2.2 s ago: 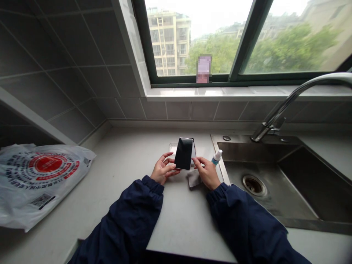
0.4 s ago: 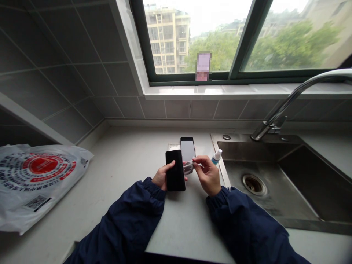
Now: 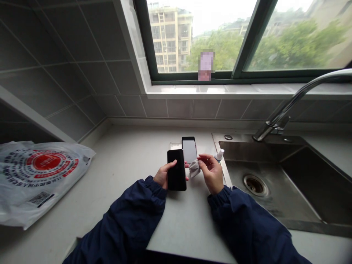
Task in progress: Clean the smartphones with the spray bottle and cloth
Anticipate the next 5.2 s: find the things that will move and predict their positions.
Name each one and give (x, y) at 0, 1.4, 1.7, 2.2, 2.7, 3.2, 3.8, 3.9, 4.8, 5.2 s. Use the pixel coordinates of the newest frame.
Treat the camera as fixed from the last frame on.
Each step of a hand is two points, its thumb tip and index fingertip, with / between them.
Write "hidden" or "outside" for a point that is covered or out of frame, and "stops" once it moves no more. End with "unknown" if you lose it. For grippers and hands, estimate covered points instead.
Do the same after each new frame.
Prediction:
black smartphone with light rim: (177, 170) (173, 173) (173, 173) (172, 172) (171, 171) (170, 168) (169, 166) stops
gray cleaning cloth: (194, 169) (187, 174) (186, 175) (186, 175) (189, 172) (194, 174) (197, 180) (197, 180) (196, 179) (192, 175)
left hand: (177, 160)/(186, 163) (176, 163)/(186, 168) (175, 163)/(185, 168) (174, 162)/(184, 168) (174, 162)/(183, 166) (172, 160)/(181, 163) (169, 158)/(179, 159) stops
right hand: (199, 160)/(200, 156) (190, 168)/(186, 162) (189, 173)/(185, 162) (190, 169)/(189, 168) (199, 161)/(200, 164) (200, 159)/(200, 162) (193, 162)/(185, 172) (191, 164)/(185, 177) (193, 166)/(184, 172) (194, 164)/(186, 163)

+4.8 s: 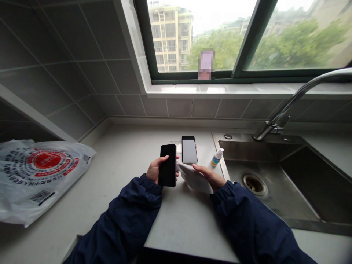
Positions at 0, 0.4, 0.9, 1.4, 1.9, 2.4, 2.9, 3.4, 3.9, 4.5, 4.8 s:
black smartphone with light rim: (167, 165) (167, 165) (167, 164) (166, 163) (165, 163) (168, 166) (178, 177) (177, 177) (178, 181) (177, 175) (173, 170)
gray cleaning cloth: (195, 178) (192, 174) (190, 178) (188, 181) (187, 180) (191, 169) (196, 158) (179, 177) (178, 179) (175, 184) (171, 179)
left hand: (168, 156)/(179, 157) (169, 156)/(179, 158) (169, 156)/(178, 157) (167, 154)/(177, 155) (167, 154)/(176, 156) (165, 152)/(175, 160) (173, 157)/(192, 167) (169, 155)/(188, 160) (170, 156)/(190, 162) (166, 155)/(187, 164) (158, 153)/(185, 162)
right hand: (192, 164)/(184, 171) (194, 163)/(186, 162) (190, 169)/(183, 167) (187, 170)/(179, 172) (188, 167)/(180, 169) (198, 157)/(193, 157) (191, 170)/(186, 156) (178, 195)/(172, 171) (179, 180)/(175, 164) (172, 202)/(167, 174) (170, 212)/(162, 185)

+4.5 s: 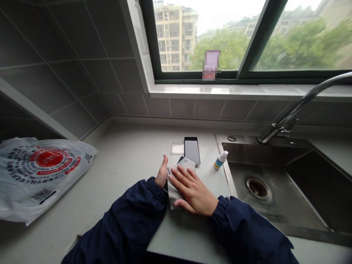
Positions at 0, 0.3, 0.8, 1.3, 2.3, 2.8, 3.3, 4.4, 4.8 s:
black smartphone with light rim: (179, 177) (175, 171) (177, 173) (177, 179) (176, 181) (177, 181) (176, 180) (176, 179) (176, 176)
gray cleaning cloth: (177, 186) (173, 182) (174, 179) (181, 180) (183, 177) (182, 177) (183, 175) (185, 174) (180, 177)
left hand: (168, 156)/(189, 166) (160, 154)/(188, 164) (162, 154)/(188, 163) (168, 156)/(190, 158) (168, 155)/(191, 158) (168, 156)/(191, 159) (168, 156)/(190, 159) (168, 154)/(188, 156) (167, 154)/(187, 157)
right hand: (174, 205)/(169, 176) (172, 216)/(164, 187) (171, 209)/(165, 183) (180, 184)/(178, 164) (182, 181)/(181, 162) (183, 180)/(181, 161) (184, 179)/(182, 161) (185, 177)/(185, 160) (175, 197)/(173, 173)

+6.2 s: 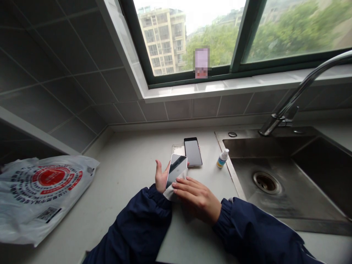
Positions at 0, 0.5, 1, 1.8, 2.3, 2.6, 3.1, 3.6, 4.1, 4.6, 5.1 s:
black smartphone with light rim: (176, 173) (178, 174) (179, 173) (184, 184) (184, 189) (184, 188) (183, 185) (182, 191) (182, 198) (184, 192) (182, 186)
gray cleaning cloth: (175, 186) (176, 185) (176, 187) (187, 180) (191, 180) (191, 179) (193, 180) (194, 183) (198, 188) (197, 182) (196, 180)
left hand: (158, 159)/(182, 158) (164, 161)/(182, 159) (166, 162)/(176, 158) (174, 165)/(189, 160) (179, 168)/(194, 164) (179, 168)/(193, 164) (176, 166)/(187, 159) (177, 167)/(193, 165) (180, 170)/(197, 172) (181, 172)/(191, 164) (175, 166)/(186, 161)
right hand: (181, 198)/(173, 193) (179, 196)/(173, 187) (178, 196)/(171, 185) (186, 180)/(186, 160) (194, 173)/(191, 159) (192, 172)/(191, 160) (194, 170)/(193, 161) (193, 171)/(190, 161) (194, 175)/(192, 170) (196, 167)/(196, 170) (197, 166)/(198, 169)

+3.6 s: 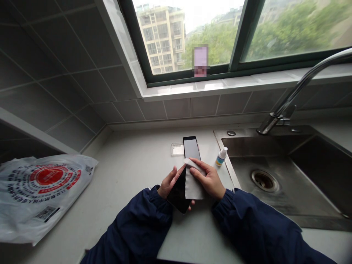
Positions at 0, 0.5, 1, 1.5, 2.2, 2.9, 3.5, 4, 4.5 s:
black smartphone with light rim: (181, 188) (181, 195) (184, 190) (181, 184) (180, 184) (175, 182) (175, 183) stops
gray cleaning cloth: (193, 181) (197, 186) (196, 180) (195, 178) (193, 178) (193, 175) (192, 174) (193, 172) hidden
left hand: (177, 165)/(192, 163) (179, 168)/(196, 170) (180, 170)/(191, 163) (174, 164)/(186, 159) (175, 164)/(184, 158) (171, 160)/(192, 164) (171, 160)/(189, 159) (173, 161)/(194, 170) (177, 163)/(194, 181)
right hand: (192, 169)/(190, 159) (193, 173)/(191, 168) (195, 165)/(195, 168) (196, 164)/(198, 167) (194, 166)/(193, 164) (195, 166)/(189, 160) (195, 167)/(188, 159) (197, 165)/(189, 162) unknown

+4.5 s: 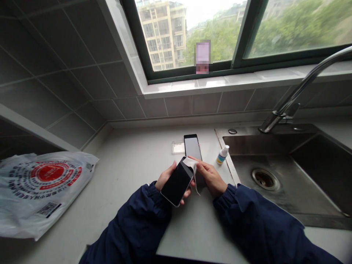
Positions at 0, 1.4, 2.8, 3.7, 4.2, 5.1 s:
left hand: (178, 161)/(194, 179) (178, 162)/(194, 185) (178, 161)/(194, 182) (178, 162)/(195, 187) (177, 162)/(195, 186) (178, 161)/(195, 179)

